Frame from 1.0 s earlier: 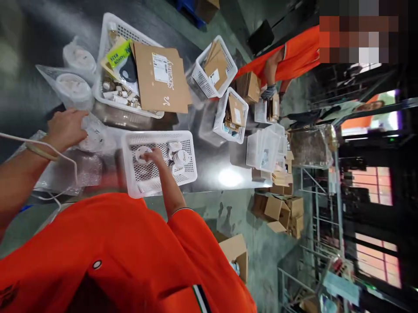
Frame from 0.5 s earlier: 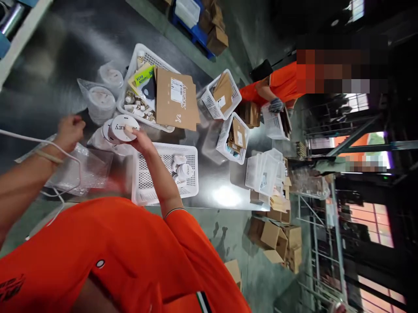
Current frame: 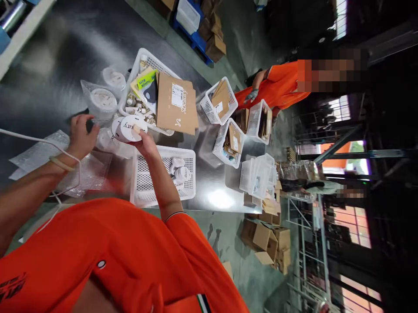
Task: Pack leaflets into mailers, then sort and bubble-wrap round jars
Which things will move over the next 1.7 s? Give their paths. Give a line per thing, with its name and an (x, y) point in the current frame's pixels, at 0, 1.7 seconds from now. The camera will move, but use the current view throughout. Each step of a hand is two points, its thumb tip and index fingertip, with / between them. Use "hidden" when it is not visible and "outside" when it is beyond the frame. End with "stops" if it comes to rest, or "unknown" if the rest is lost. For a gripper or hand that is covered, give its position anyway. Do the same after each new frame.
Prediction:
white round jar with lettered lid: (132, 129) (109, 137)
left hand: (101, 125)/(98, 121) (105, 134)/(107, 124)
right hand: (135, 118)/(130, 125) (177, 164)/(177, 160)

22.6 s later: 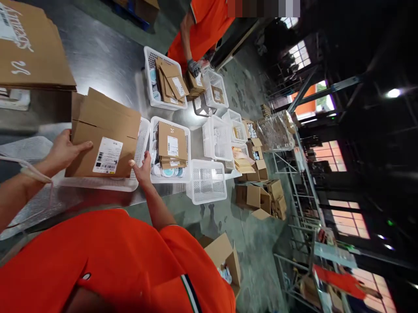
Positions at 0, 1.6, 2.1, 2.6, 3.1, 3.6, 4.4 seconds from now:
white basket of blue-lidded jars: (104, 156) (111, 149) stops
flat cardboard mailers with white label: (104, 137) (147, 166) stops
stack of round blue-lidded jars: hidden (94, 164) (95, 166) (96, 168) (23, 178) (15, 179) (1, 179)
clear bubble wrap sheet: (23, 165) outside outside outside outside outside outside
left hand: (97, 145)/(84, 136) outside/(2, 181) (1, 189)/(7, 189) outside (16, 194)/(22, 184) unknown
right hand: (127, 158)/(140, 150) (109, 160)/(110, 149) (96, 167)/(97, 154) (96, 170)/(95, 157) outside/(34, 165) (15, 189)/(30, 167) outside/(7, 157)

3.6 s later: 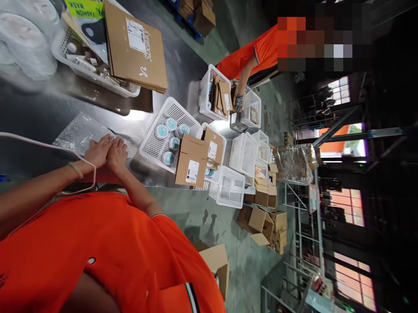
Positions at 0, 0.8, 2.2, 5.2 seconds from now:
stack of round blue-lidded jars: (108, 144) (105, 142) (102, 144) (79, 98)
clear bubble wrap sheet: (84, 139) (103, 141) (108, 145) (88, 99)
right hand: (106, 151)/(115, 137) (95, 153)/(114, 127) (103, 146)/(102, 140) (163, 129)/(172, 124)

